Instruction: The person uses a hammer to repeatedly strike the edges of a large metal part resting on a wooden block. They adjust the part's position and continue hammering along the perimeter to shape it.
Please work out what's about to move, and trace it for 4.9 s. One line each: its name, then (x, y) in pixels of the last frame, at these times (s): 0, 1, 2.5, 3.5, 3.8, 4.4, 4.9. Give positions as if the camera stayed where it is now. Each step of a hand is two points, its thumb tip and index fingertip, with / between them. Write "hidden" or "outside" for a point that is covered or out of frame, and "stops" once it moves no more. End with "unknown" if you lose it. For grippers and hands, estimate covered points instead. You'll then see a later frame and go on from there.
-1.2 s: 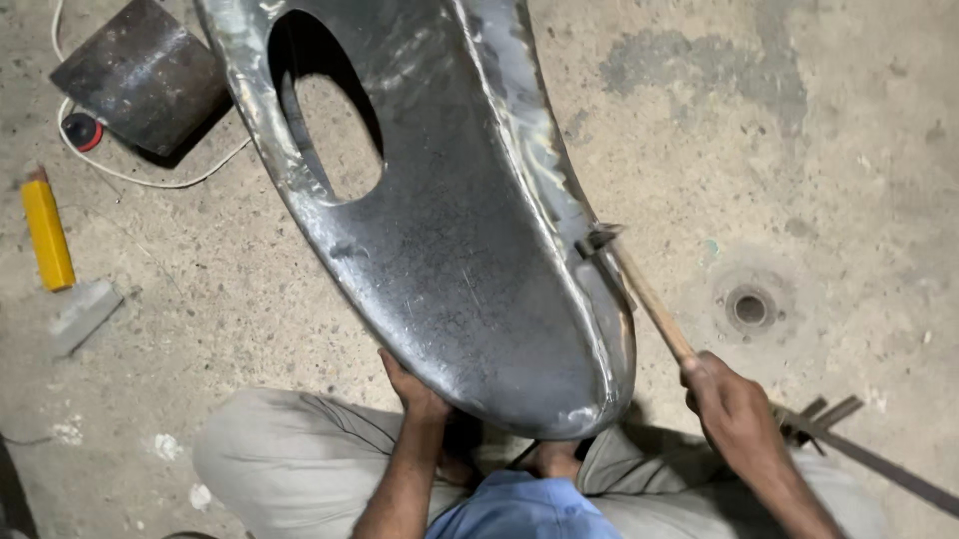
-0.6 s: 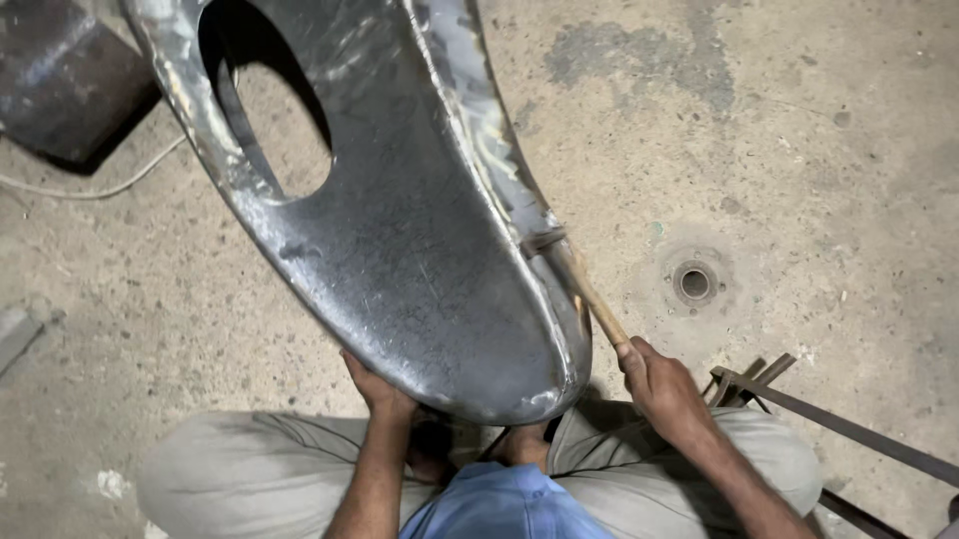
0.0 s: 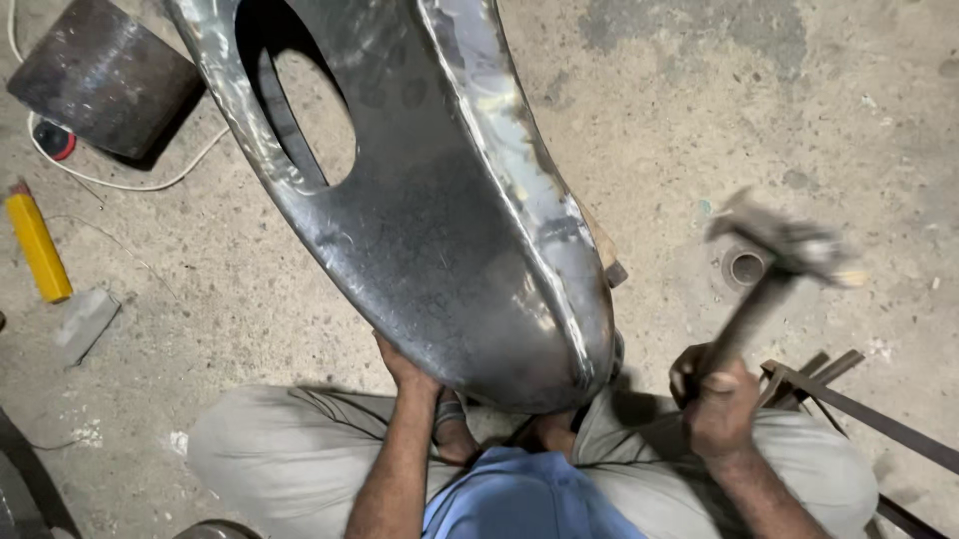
wooden-handled hammer: (754, 304) (765, 305) (716, 283) (748, 265) (730, 268) (705, 297) (685, 299)
large curved metal part with oval hole: (420, 187) (435, 173) (445, 185) (460, 186) (452, 176) (443, 156) (453, 150)
left hand: (379, 322)/(409, 296) (376, 330)/(409, 299) (383, 321)/(418, 286) (404, 333)/(435, 302) (396, 318)/(429, 289) (494, 307)/(506, 267) (482, 165)/(512, 121)
right hand: (699, 358)/(675, 361) (716, 364)/(692, 373) (720, 361)/(694, 377) (714, 336)/(689, 358) (718, 339)/(696, 365) (678, 364)/(676, 387) (667, 370)/(666, 392)

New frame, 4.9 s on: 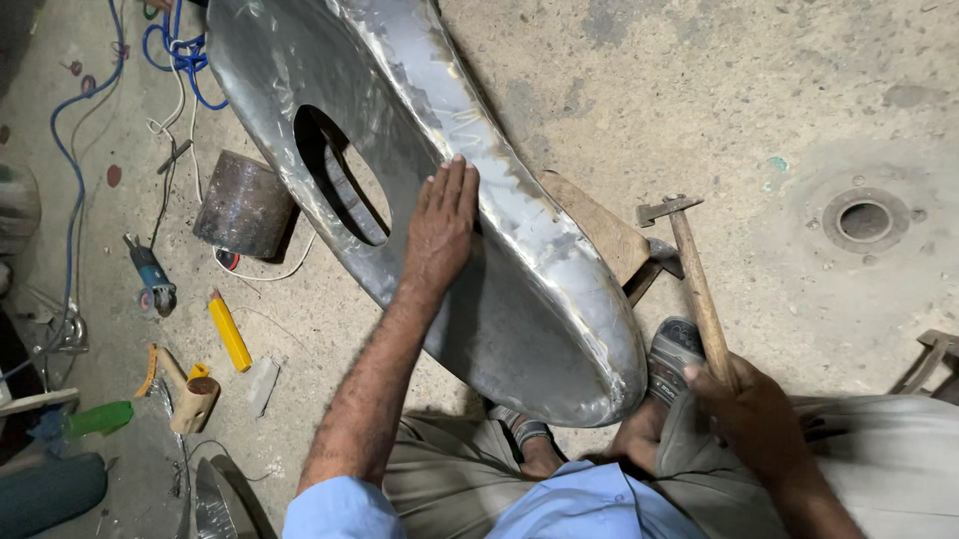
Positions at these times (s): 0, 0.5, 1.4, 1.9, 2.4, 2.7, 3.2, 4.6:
wooden-handled hammer: (697, 287) (664, 298) (688, 273) (615, 287) (595, 291) (600, 291) (645, 276) (613, 281)
large curved metal part with oval hole: (427, 210) (420, 225) (446, 224) (443, 218) (444, 218) (443, 216) (448, 220) (446, 235)
left hand: (460, 213)/(470, 168) (515, 290)/(525, 253) (431, 334)/(453, 322) (419, 340)/(447, 324) (425, 337)/(450, 318) (430, 333)/(455, 316) (427, 336)/(456, 318) (476, 385)/(513, 361)
right hand: (690, 370)/(702, 392) (681, 377)/(685, 372) (657, 315)/(654, 311) (644, 345)/(654, 344) (647, 349)/(663, 343) (657, 345)/(673, 344) (660, 336)/(673, 328) (662, 334)/(681, 339)

